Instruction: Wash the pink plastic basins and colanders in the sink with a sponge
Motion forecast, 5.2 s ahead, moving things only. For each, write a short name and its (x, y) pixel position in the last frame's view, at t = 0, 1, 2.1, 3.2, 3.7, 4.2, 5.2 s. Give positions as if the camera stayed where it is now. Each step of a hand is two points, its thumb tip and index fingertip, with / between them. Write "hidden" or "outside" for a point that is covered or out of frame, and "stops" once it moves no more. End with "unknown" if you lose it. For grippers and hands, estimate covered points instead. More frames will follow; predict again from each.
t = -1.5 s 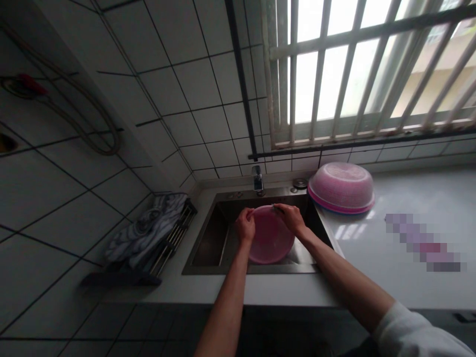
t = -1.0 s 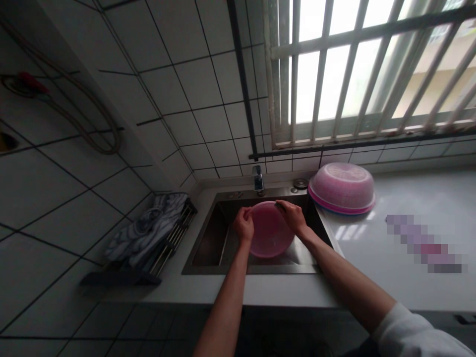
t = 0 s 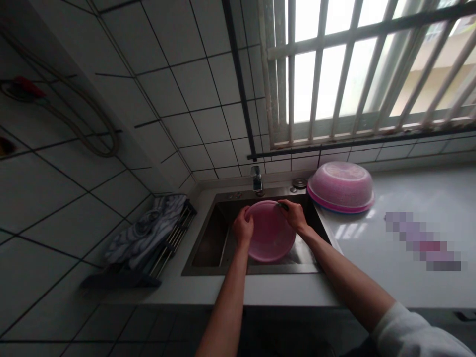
pink plastic basin: (269, 231) (272, 238) (272, 238) (271, 240) (273, 243) (274, 242) (271, 231)
green scouring sponge: (283, 205) (274, 208) (271, 209) (267, 213) (263, 214) (263, 212) (272, 206)
left hand: (251, 216)/(250, 208) (257, 216)/(260, 214) (258, 216)/(260, 214) (258, 218)/(260, 216) (262, 219)/(264, 218) (260, 217)/(263, 216) (252, 218)/(255, 209)
right hand: (280, 208)/(277, 203) (275, 214)/(269, 209) (274, 214)/(268, 209) (271, 214)/(271, 213) (271, 218)/(264, 216) (271, 217)/(264, 214) (280, 209)/(273, 205)

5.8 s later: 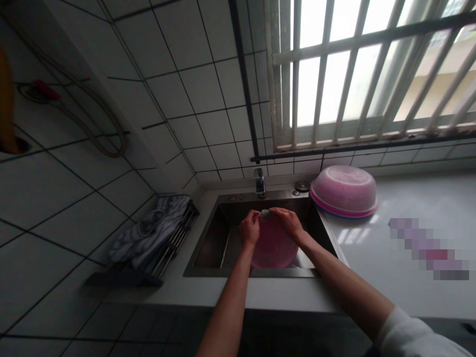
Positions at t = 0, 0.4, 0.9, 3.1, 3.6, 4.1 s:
pink plastic basin: (274, 242) (273, 242) (272, 238) (269, 232) stops
left hand: (258, 218)/(261, 214) (258, 218)/(261, 215) (256, 218)/(259, 215) (257, 211)/(260, 216) (250, 207)/(259, 217) (246, 208)/(258, 219)
right hand: (276, 216)/(269, 211) (276, 215)/(269, 211) (278, 214)/(270, 210) (270, 218)/(263, 214) (267, 224)/(259, 219) (268, 224)/(260, 218)

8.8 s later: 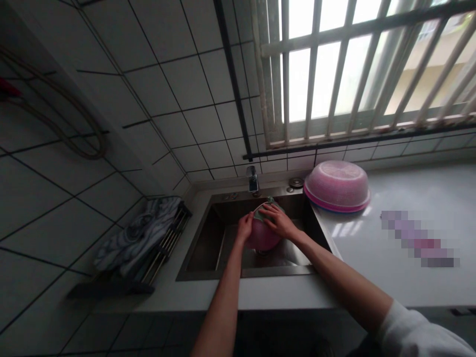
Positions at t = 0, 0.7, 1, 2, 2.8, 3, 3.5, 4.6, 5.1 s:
pink plastic basin: (266, 227) (264, 230) (265, 228) (263, 228) (267, 225) (263, 226) hidden hidden (257, 221)
green scouring sponge: (266, 209) (269, 209) (268, 207) (266, 212) (259, 211) (269, 206) (264, 206) (247, 217) (269, 204)
left hand: (254, 211)/(257, 218) (247, 207)/(253, 217) (246, 207)/(254, 219) (251, 213)/(255, 214) (245, 209)/(251, 217) (240, 209)/(246, 221) unknown
right hand: (266, 220)/(260, 211) (262, 221)/(254, 215) (268, 211)/(263, 204) (259, 226)/(251, 224) (255, 229)/(247, 224) (271, 208)/(266, 201) (270, 209)/(265, 201) (248, 245)/(237, 233) (272, 205)/(269, 200)

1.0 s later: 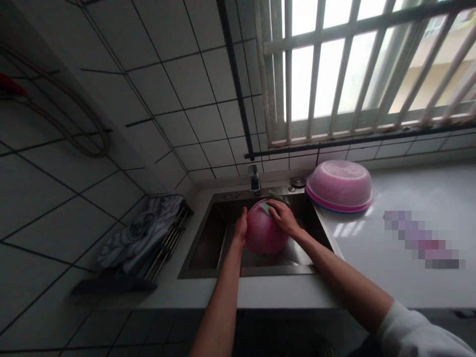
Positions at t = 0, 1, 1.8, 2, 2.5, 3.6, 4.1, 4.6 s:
pink plastic basin: (266, 227) (264, 227) (268, 224) (264, 225) hidden hidden (258, 220) (219, 219)
green scouring sponge: (269, 206) (266, 211) (260, 210) (270, 205) (265, 205) (248, 216) (270, 203) (273, 217)
right hand: (269, 210)/(264, 203) (260, 225)/(252, 223) (256, 228)/(248, 223) (272, 207)/(267, 200) (271, 208)/(266, 200) (249, 244)/(238, 232) (273, 204)/(270, 199) (270, 219)/(272, 223)

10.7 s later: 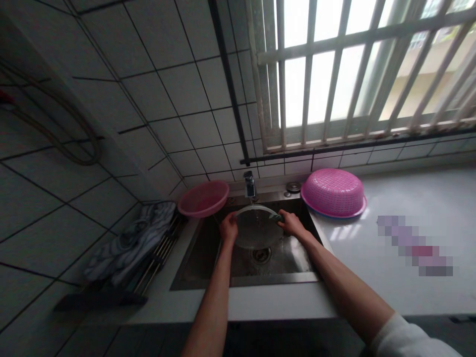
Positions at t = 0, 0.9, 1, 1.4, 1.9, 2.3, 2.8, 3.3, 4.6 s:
green scouring sponge: (276, 217) (274, 216) (274, 217) (273, 215) (273, 217) (282, 210) (276, 213) (272, 240) (252, 234)
translucent white colander: (257, 227) (257, 229) (258, 230) (258, 228) (257, 236) (262, 238) (258, 229) (264, 227) (270, 233)
left hand: (235, 217)/(237, 213) (235, 222)/(235, 215) (237, 221)/(235, 212) (250, 189)/(247, 174) (257, 229)/(250, 205) (249, 230)/(255, 216) (240, 227)/(244, 211) (244, 228)/(244, 212) (251, 218)/(254, 218)
right hand: (279, 223)/(279, 219) (279, 220)/(278, 219) (277, 220)/(277, 218) (276, 220)/(276, 219) (273, 223)/(272, 222) (283, 209)/(279, 213) (275, 209)/(280, 221) (271, 249)/(268, 239) (250, 240)/(248, 237)

